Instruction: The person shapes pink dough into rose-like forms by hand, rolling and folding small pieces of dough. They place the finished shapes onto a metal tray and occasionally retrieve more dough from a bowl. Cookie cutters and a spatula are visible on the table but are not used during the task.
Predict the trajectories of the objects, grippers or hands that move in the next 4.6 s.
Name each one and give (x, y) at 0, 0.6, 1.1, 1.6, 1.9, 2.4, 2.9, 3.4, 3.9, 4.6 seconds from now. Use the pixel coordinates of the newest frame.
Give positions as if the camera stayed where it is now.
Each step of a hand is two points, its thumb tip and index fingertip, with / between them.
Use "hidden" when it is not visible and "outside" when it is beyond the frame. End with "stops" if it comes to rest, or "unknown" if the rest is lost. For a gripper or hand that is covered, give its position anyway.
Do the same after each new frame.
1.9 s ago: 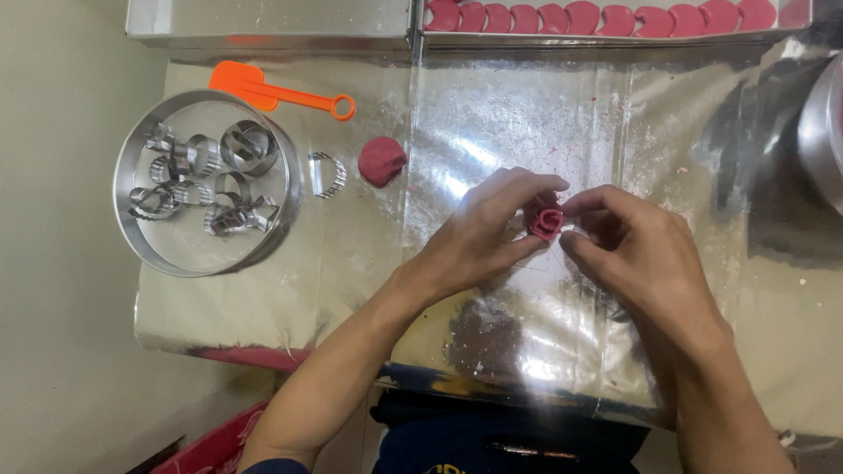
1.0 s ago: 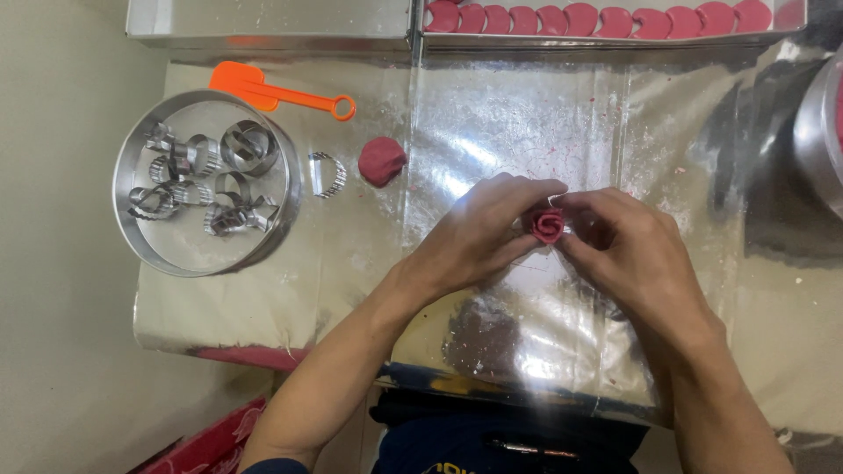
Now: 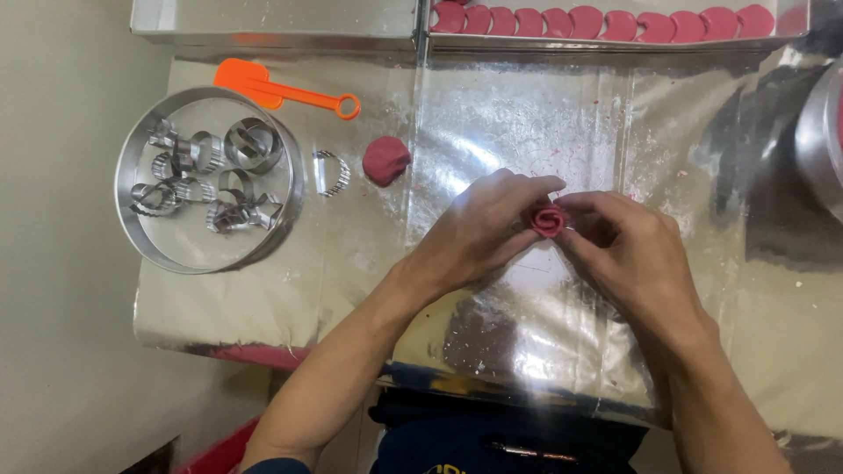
small pink dough rose: (548, 220) (544, 218) (524, 172) (481, 83) (463, 70) (457, 74) stops
pink dough ball: (386, 159) (386, 159) (386, 159) (386, 159) (386, 159) (386, 159) (394, 156) (495, 178) (602, 214) (592, 201)
left hand: (550, 232)/(557, 189) (544, 231)/(555, 186) (522, 191)/(530, 124) (490, 113)/(488, 39) (474, 90)/(473, 27) (458, 98)/(468, 34) (395, 155)/(386, 141) (502, 211)/(505, 159) (606, 261)/(583, 214) (592, 238)/(567, 223)
right hand: (552, 236)/(555, 204) (556, 231)/(556, 204) (532, 204)/(529, 161) (496, 126)/(491, 80) (488, 101)/(478, 71) (479, 96)/(471, 70) (530, 115)/(524, 105) (615, 180)/(528, 170) (585, 184)/(566, 257) (583, 177)/(567, 248)

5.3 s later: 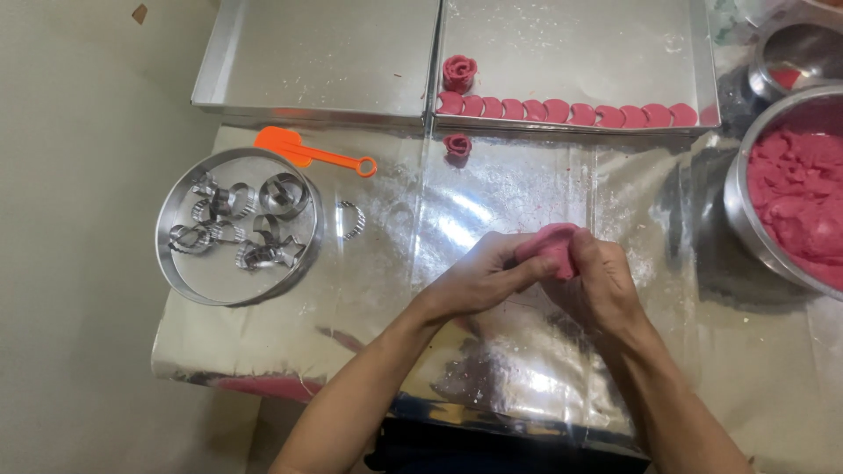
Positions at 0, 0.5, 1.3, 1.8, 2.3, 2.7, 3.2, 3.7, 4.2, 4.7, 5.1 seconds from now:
pink dough ball: (552, 250) (539, 254) (546, 239) (564, 241) (549, 244) (555, 253) (546, 244) (551, 241) (546, 226) (549, 240) (522, 226)
left hand: (556, 263)/(538, 290) (554, 254)/(560, 254) (543, 228)/(544, 226) (547, 253)/(564, 241) (553, 260)/(531, 282) (561, 261)/(541, 287) (555, 255)/(550, 257) (556, 241)/(565, 235) (527, 232)/(545, 201) (553, 265)/(537, 169) (544, 221)/(559, 223)
right hand: (565, 211)/(531, 281) (549, 226)/(549, 295) (571, 210)/(546, 271) (549, 230)/(543, 264) (582, 242)/(527, 267) (564, 220)/(545, 285) (555, 231)/(564, 284) (561, 228)/(564, 279) (568, 208)/(543, 250) (539, 232)/(530, 262) (538, 240)/(523, 274)

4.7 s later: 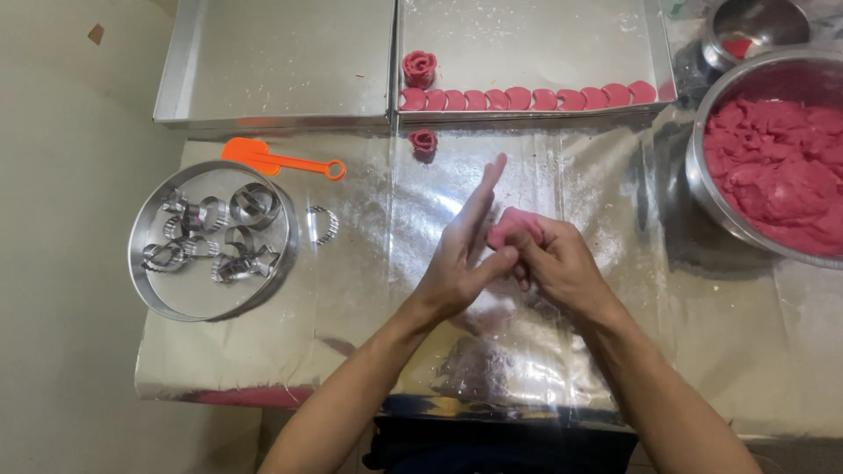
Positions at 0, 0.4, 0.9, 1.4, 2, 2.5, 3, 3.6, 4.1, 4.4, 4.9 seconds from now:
pink dough ball: (516, 229) (486, 218) (477, 216) (616, 221) (626, 221) (624, 222) (620, 227) (603, 219) (615, 197) (615, 181) (568, 193)
small piece of pink dough: hidden hidden hidden hidden hidden hidden hidden outside (619, 195) hidden hidden
left hand: (517, 254)/(495, 160) (506, 211)/(521, 212) (457, 183)/(494, 184) (619, 174)/(654, 196) (635, 182)/(662, 202) (632, 183)/(656, 203) (628, 190)/(648, 207) (610, 180)/(639, 195) (603, 141)/(647, 154) (602, 140)/(624, 163) (579, 146)/(584, 142)
right hand: (504, 223)/(500, 253) (506, 230)/(496, 265) (650, 180)/(646, 194) (803, 157)/outside (797, 158)/(815, 111) (810, 147)/(825, 107) (822, 144)/(812, 126) outside (620, 210)/(631, 170) (600, 257)/(612, 183) (747, 163)/(725, 171)

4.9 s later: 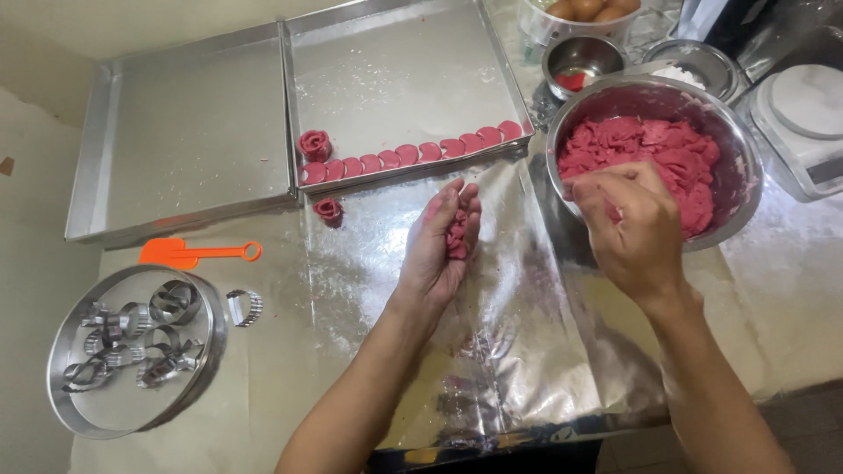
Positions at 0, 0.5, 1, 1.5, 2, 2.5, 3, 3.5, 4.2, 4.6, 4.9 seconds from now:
pink dough ball: (457, 234) (455, 230) (472, 218) (477, 226) (480, 227) (478, 214) (443, 232) (476, 249) (438, 257) (396, 271) (395, 264)
left hand: (453, 193)/(460, 187) (449, 189)/(464, 207) (454, 186)/(481, 192) (450, 184)/(497, 191) (450, 178)/(499, 200) (453, 176)/(501, 192) (404, 183)/(448, 238) (455, 260)/(478, 217) (388, 225)/(451, 220) (351, 221)/(400, 256) (361, 236)/(413, 268)
right hand: (582, 185)/(573, 192) (676, 163)/(674, 126) (668, 167)/(684, 157) (665, 161)/(671, 138) (700, 123)/(704, 117) (481, 251)/(461, 216) (531, 256)/(510, 188) (490, 185)/(449, 194) (453, 255)/(422, 240) (462, 256)/(425, 209) (462, 210)/(401, 233)

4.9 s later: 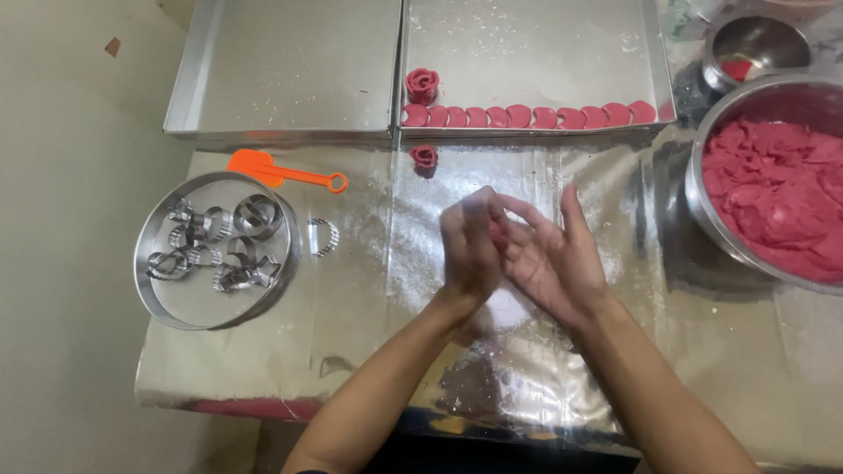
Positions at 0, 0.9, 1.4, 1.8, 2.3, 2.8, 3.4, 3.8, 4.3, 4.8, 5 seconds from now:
pink dough ball: (497, 232) (492, 244) (490, 250) (558, 253) (551, 262) (499, 254) (539, 248) (576, 244) (485, 235) (549, 252) (566, 248)
left hand: (472, 194)/(511, 240) (486, 195)/(552, 214) (471, 183)/(493, 260) (583, 274)/(570, 203) (518, 202)/(571, 219) (475, 188)/(506, 245) (494, 208)/(544, 200) (522, 201)/(568, 214) (464, 177)/(497, 204) (573, 265)/(568, 230) (552, 265)/(576, 224)
right hand: (577, 190)/(495, 201) (518, 259)/(500, 236) (544, 206)/(489, 226) (571, 188)/(524, 216) (558, 210)/(536, 257) (614, 211)/(551, 168) (560, 205)/(533, 226) (606, 176)/(578, 247) (532, 268)/(520, 183) (582, 198)/(515, 202) (593, 186)/(541, 180)

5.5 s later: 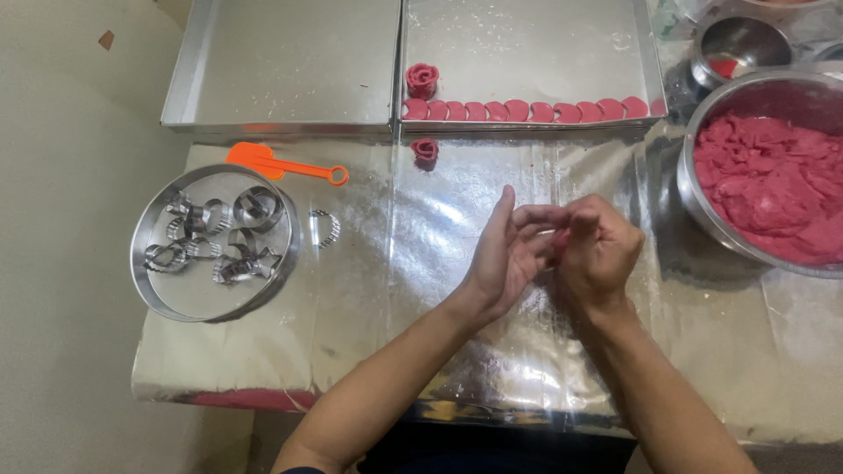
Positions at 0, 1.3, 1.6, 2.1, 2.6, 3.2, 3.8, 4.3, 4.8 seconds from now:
pink dough ball: (562, 242) (591, 245) (522, 240) (484, 236) (551, 218) (537, 216) (475, 232) (542, 200) (535, 221)
left hand: (506, 190)/(558, 214) (497, 185)/(557, 196) (490, 175)/(555, 197) (433, 172)/(489, 233) (552, 195)/(576, 189) (529, 212)/(581, 186) (440, 155)/(474, 226) (505, 181)/(561, 159) (539, 218)/(547, 146)
right hand: (589, 212)/(553, 228) (632, 172)/(587, 241) (548, 283)/(516, 191) (572, 195)/(505, 246) (575, 195)/(548, 250) (538, 210)/(533, 271) (530, 222)/(493, 285) (534, 202)/(528, 254) (543, 203)/(526, 251)

